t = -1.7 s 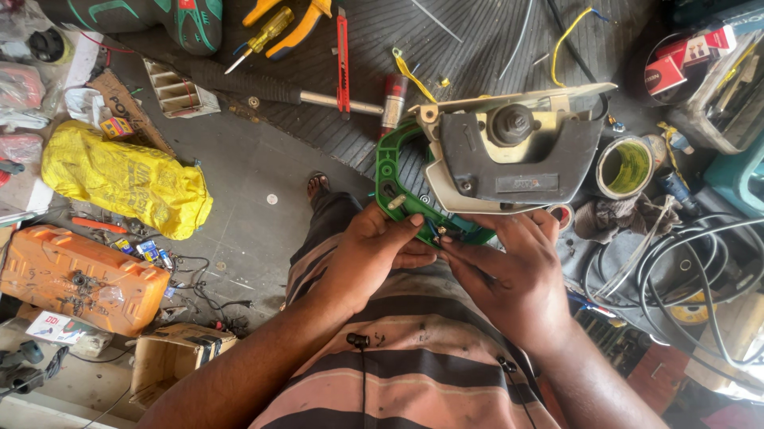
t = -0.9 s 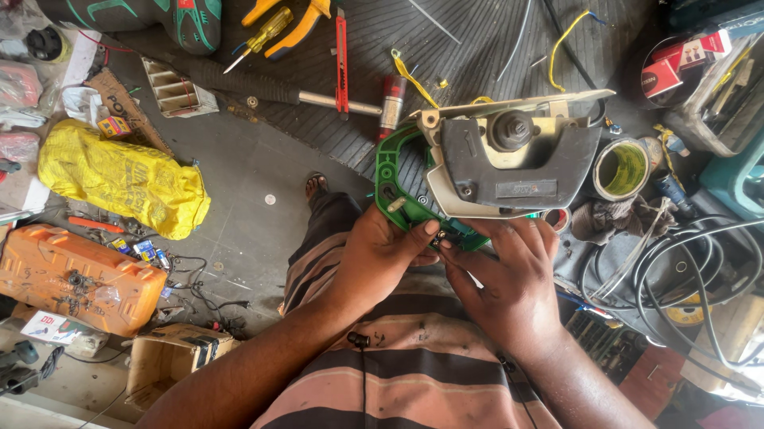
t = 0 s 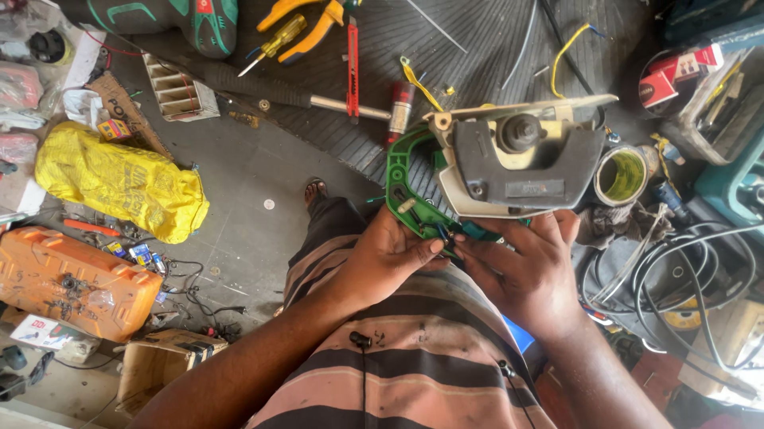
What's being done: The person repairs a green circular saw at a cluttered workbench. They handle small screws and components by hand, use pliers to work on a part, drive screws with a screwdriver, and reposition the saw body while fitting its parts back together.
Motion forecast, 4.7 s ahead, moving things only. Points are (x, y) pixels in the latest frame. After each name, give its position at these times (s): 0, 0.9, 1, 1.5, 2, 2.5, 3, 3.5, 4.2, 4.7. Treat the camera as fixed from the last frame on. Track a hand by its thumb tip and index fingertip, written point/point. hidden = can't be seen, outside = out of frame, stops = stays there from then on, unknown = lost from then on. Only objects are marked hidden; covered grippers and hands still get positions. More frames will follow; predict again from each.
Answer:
green circular saw: (497, 169) (504, 169) (504, 167) (507, 169) (515, 177) (507, 177) (475, 170) (442, 171) (476, 195) (471, 151)
left hand: (435, 242)/(432, 202) (428, 235)/(430, 197) (428, 234)/(431, 196) (429, 236)/(434, 208) (433, 239)/(436, 207) (436, 247)/(428, 200) (432, 248)/(422, 207) (422, 260)/(421, 265) (432, 267)/(437, 269) (493, 269)/(480, 265)
right hand: (463, 257)/(462, 239) (465, 265)/(452, 238) (463, 264)/(452, 236) (465, 262)/(452, 238) (468, 266)/(455, 247) (462, 262)/(455, 251) (460, 271)/(500, 256) (423, 263)/(419, 233) (444, 271)/(452, 234) (412, 264)/(437, 243)

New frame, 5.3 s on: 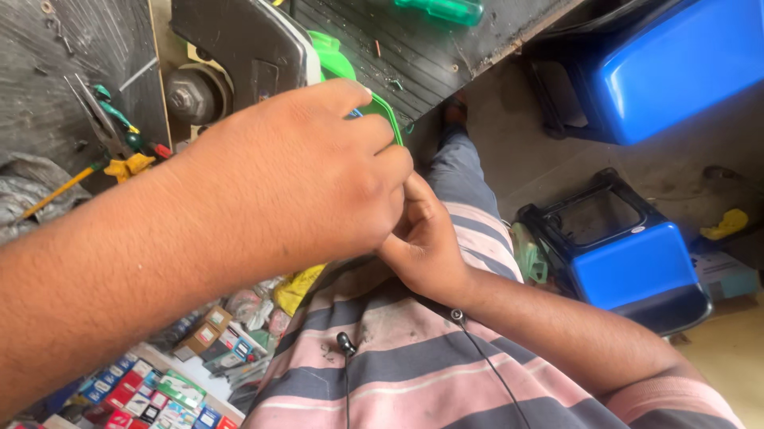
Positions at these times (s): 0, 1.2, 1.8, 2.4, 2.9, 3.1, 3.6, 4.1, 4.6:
green circular saw: (245, 60) (251, 73) (248, 70) (252, 67) (255, 91) (269, 109) (320, 106) (337, 105) (290, 101)
left hand: (345, 205)/(355, 189) (381, 206)/(387, 198) (380, 200)/(380, 191) (392, 197)/(385, 197) (397, 207)/(388, 207) (375, 268)/(380, 236) (360, 220)/(374, 185) (383, 202)/(395, 185) (357, 234)/(338, 237)
right hand: (366, 229)/(371, 173) (373, 217)/(379, 197) (379, 221)/(384, 192) (404, 201)/(388, 180) (403, 215)/(391, 210) (393, 204)/(378, 168) (422, 177)/(417, 186) (418, 178)/(412, 187) (376, 112)/(358, 34)

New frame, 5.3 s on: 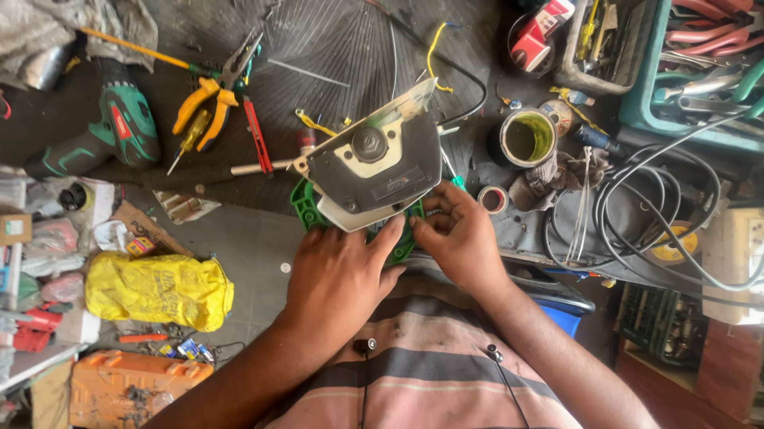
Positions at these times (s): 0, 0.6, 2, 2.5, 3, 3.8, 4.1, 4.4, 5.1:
green plastic handle cover: outside outside outside outside outside (313, 330) (371, 281) (379, 248) (374, 249)
left hand: (398, 272)/(400, 212) (391, 274)/(401, 209) (337, 268)/(334, 254) (286, 211)/(291, 202) (184, 30)/(174, 1) (259, 280)/(275, 282) (315, 286)/(345, 276) (329, 257)/(360, 242) (322, 226)/(328, 223)
right hand: (413, 221)/(416, 194) (409, 216)/(422, 187) (410, 228)/(401, 213) (433, 225)/(422, 216) (461, 220)/(474, 232) (434, 363)/(427, 314) (435, 275)/(438, 258) (433, 235)/(441, 223) (433, 215)/(420, 214)

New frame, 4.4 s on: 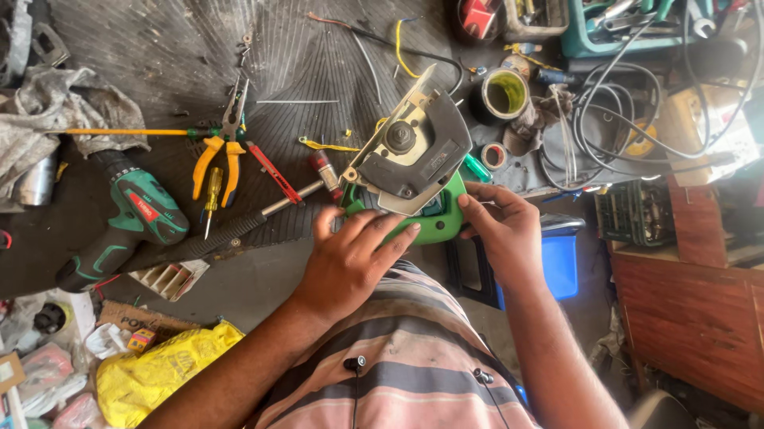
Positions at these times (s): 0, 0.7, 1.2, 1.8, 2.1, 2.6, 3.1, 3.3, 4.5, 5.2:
green circular saw: (409, 160) (405, 163) (408, 166) (436, 147) (508, 112) (444, 131) (405, 160) (407, 161) (397, 162) (389, 162)
green plastic handle cover: (418, 230) (407, 234) (406, 238) (431, 230) (501, 209) (431, 199) hidden hidden hidden hidden
left hand: (392, 249)/(415, 224) (364, 229)/(363, 226) (364, 220)/(367, 228) (385, 211)/(388, 208) (452, 191)/(463, 174) (391, 298)/(382, 294) (199, 56)/(194, 39) (235, 53)/(229, 42) (367, 196)/(359, 195) (409, 235)/(400, 231)
right hand: (465, 199)/(463, 187) (452, 184)/(437, 189) (456, 184)/(436, 190) (487, 221)/(458, 193) (538, 188)/(518, 176) (434, 209)/(443, 201) (430, 202)/(418, 197) (427, 217)/(411, 199) (407, 213)/(408, 208) (404, 216)/(411, 211)

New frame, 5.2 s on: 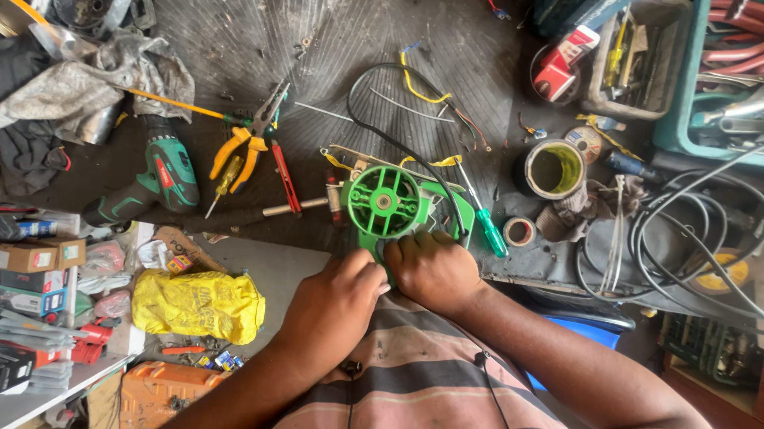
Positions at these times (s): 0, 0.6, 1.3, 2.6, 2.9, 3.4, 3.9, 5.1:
green circular saw: (394, 209) (396, 203) (406, 198) (401, 206) (395, 207) (402, 202) (408, 193) (389, 206)
teal cordless drill: (165, 176) (165, 176) (165, 176) (165, 176) (165, 176) (165, 176) (165, 176) (250, 352)
long screwdriver with green handle and yellow shaft: (193, 108) (193, 108) (193, 108) (227, 104) (200, 72) (219, 83) (261, 132) (261, 132)
left hand: (385, 291)/(376, 284) (386, 291)/(376, 284) (392, 287)/(379, 276) (239, 105)/(239, 91) (215, 74)/(208, 50) (233, 83)/(205, 25) (197, 143)/(168, 111) (238, 379)/(264, 301)
right hand: (399, 264)/(406, 262) (400, 263)/(406, 260) (399, 261)/(405, 259) (399, 258)/(400, 254) (398, 259)/(402, 256) (397, 258)/(399, 252) (404, 248)/(404, 244) (362, 276)/(403, 252)

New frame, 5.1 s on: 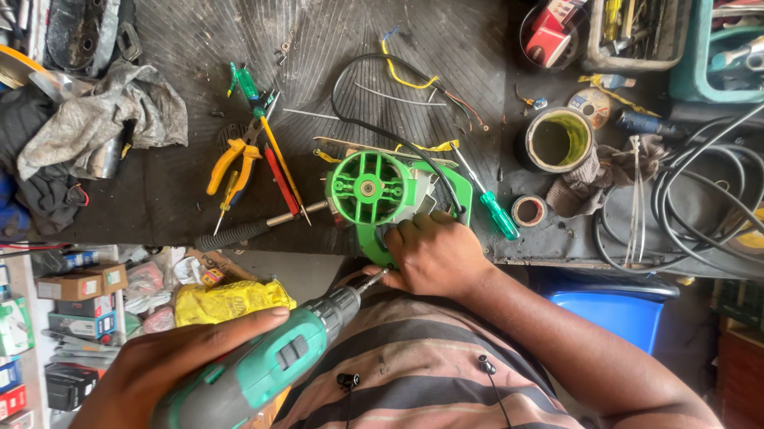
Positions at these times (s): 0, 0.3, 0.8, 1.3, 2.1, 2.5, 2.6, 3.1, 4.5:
teal cordless drill: (263, 363) (270, 363) (282, 356) (248, 325) (346, 362) (362, 361) (350, 338) (143, 327) (93, 161)
left hand: (252, 391)/(268, 313) (258, 398)/(279, 316) (260, 396)/(286, 301) (252, 372)/(261, 286) (311, 411)/(352, 292) (319, 395)/(375, 282) (323, 384)/(364, 269) (193, 333)/(182, 240) (311, 285)/(322, 271)

